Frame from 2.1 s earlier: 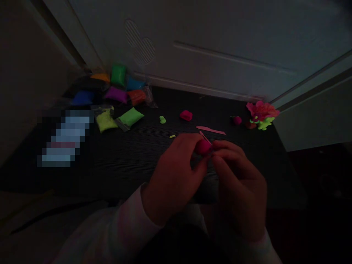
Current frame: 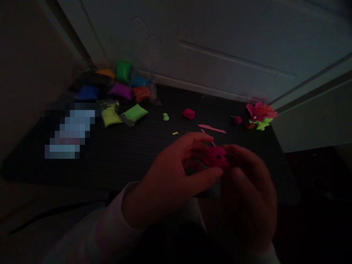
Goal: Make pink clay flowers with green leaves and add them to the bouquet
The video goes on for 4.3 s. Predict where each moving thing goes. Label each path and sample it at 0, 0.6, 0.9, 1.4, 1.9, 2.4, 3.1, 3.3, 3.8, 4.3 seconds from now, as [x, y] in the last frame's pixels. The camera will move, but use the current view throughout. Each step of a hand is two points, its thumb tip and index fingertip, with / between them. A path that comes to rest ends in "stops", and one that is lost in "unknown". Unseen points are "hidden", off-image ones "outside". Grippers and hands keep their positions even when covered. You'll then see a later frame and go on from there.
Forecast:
pink clay figure with eyes: [217, 157] [211, 167] [213, 174] [211, 178] [210, 178] [212, 183] [199, 164] [194, 159] [195, 157] [234, 111]
left hand: [218, 172]/[218, 144] [216, 185]/[214, 160] [203, 176]/[209, 159] [197, 178]/[207, 173] [194, 175]/[205, 165] [196, 182]/[212, 174] [196, 172]/[195, 145] [191, 164]/[190, 143] [193, 161]/[191, 143] [177, 152]/[176, 142]
right hand: [232, 169]/[233, 150] [205, 187]/[222, 157] [206, 192]/[223, 162] [203, 195]/[215, 165] [204, 194]/[214, 165] [207, 199]/[214, 167] [197, 177]/[205, 155] [193, 172]/[197, 155] [191, 166]/[196, 151] [232, 112]/[237, 105]

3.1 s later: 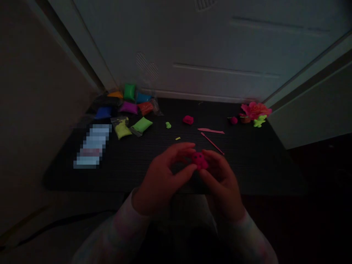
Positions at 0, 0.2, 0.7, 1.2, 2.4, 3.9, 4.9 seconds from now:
pink clay figure with eyes: [200, 161] [196, 158] [198, 157] [229, 112] [222, 114] stops
pink clay flower with green leaves: [247, 114] [247, 114] [247, 114] hidden hidden [198, 170] [206, 209]
orange-brown clay pot: [245, 121] [245, 121] [245, 121] hidden [245, 121] [220, 169] [224, 196]
left hand: [197, 166]/[194, 145] [193, 161]/[191, 144] [195, 159]/[192, 145] [181, 153]/[180, 145] [180, 153]/[180, 147] [198, 175]/[198, 158] [196, 202]/[207, 184]
right hand: [199, 171]/[203, 153] [195, 168]/[197, 153] [194, 165]/[197, 151] [226, 114]/[230, 108] [243, 121]/[247, 121] [210, 179]/[216, 162] [216, 201]/[230, 182]

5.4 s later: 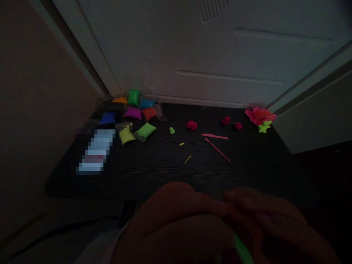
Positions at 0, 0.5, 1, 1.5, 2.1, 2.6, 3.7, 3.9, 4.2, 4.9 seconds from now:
pink clay flower with green leaves: [214, 232] [213, 242] [206, 205] [194, 189] [191, 181] [182, 174] [183, 186] [184, 187] [190, 184] [226, 229]
orange-brown clay pot: [238, 217] [239, 224] [218, 199] [211, 188] [206, 184] [205, 180] [208, 165] [207, 163] [217, 186] [235, 216]

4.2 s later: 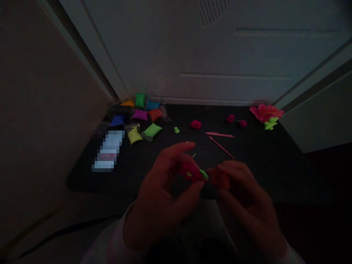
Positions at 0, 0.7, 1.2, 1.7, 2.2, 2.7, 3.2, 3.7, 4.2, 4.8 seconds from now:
pink clay flower with green leaves: [193, 173] [225, 211] [224, 206] [220, 214] [217, 221] [202, 188] [200, 180] [202, 177] [204, 148] [203, 124]
orange-brown clay pot: [219, 178] [233, 200] [232, 198] [224, 190] [221, 191] [218, 193] [216, 193] [218, 191] [205, 169] [204, 149]
left hand: [200, 184]/[195, 146] [206, 222]/[239, 229] [228, 241]/[239, 219] [209, 216]/[234, 204] [205, 214]/[242, 198] [201, 199]/[196, 147] [203, 186]/[195, 144] [207, 193]/[191, 139] [195, 168]/[185, 140] [193, 147]/[179, 123]
right hand: [219, 190]/[216, 170] [234, 215]/[242, 197] [230, 214]/[239, 198] [225, 213]/[235, 196] [221, 212]/[225, 191] [210, 204]/[215, 179] [209, 204]/[214, 180] [210, 200]/[215, 176] [212, 174]/[213, 167] [209, 152]/[206, 148]

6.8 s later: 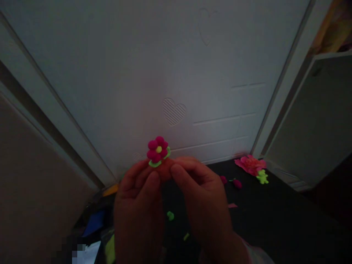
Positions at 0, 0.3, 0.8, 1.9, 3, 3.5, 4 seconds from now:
pink clay flower with green leaves: [158, 150] [153, 150] [157, 150] [166, 150] [191, 191] [191, 197] [188, 193]
orange-brown clay pot: [163, 170] [159, 170] [161, 170] [165, 167] [163, 208] [159, 211] [158, 207]
left hand: [157, 169]/[148, 159] [152, 169]/[143, 160] [153, 167]/[146, 161] [161, 173]/[159, 162] [164, 203]/[167, 190] [161, 208]/[167, 197] [160, 208]/[164, 194]
right hand: [169, 167]/[166, 169] [165, 169]/[161, 164] [168, 169]/[165, 167] [170, 165]/[167, 158] [196, 206]/[191, 171] [195, 216]/[188, 179] [204, 208]/[195, 166]

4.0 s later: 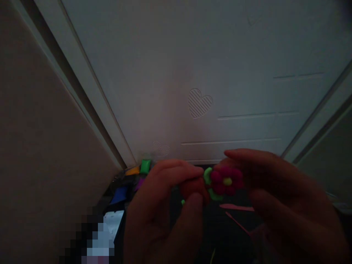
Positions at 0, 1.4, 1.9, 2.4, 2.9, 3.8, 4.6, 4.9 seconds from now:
pink clay flower with green leaves: [226, 181] [236, 175] [234, 173] [217, 151] [217, 149] [209, 156] stops
orange-brown clay pot: [195, 188] [206, 179] [208, 179] [195, 174] [208, 181] [204, 183] stops
left hand: [195, 190]/[204, 177] [200, 190]/[217, 180] [204, 191]/[220, 183] [204, 186]/[188, 164] [200, 192]/[208, 169] [191, 188]/[204, 184] [195, 188]/[210, 185] [197, 188]/[211, 190]
right hand: [243, 199]/[233, 157] [218, 179]/[225, 148] [218, 180]/[223, 152] [221, 189]/[219, 181] [218, 187]/[214, 178] [214, 189]/[208, 179] [215, 185]/[210, 177] [212, 184]/[208, 176]

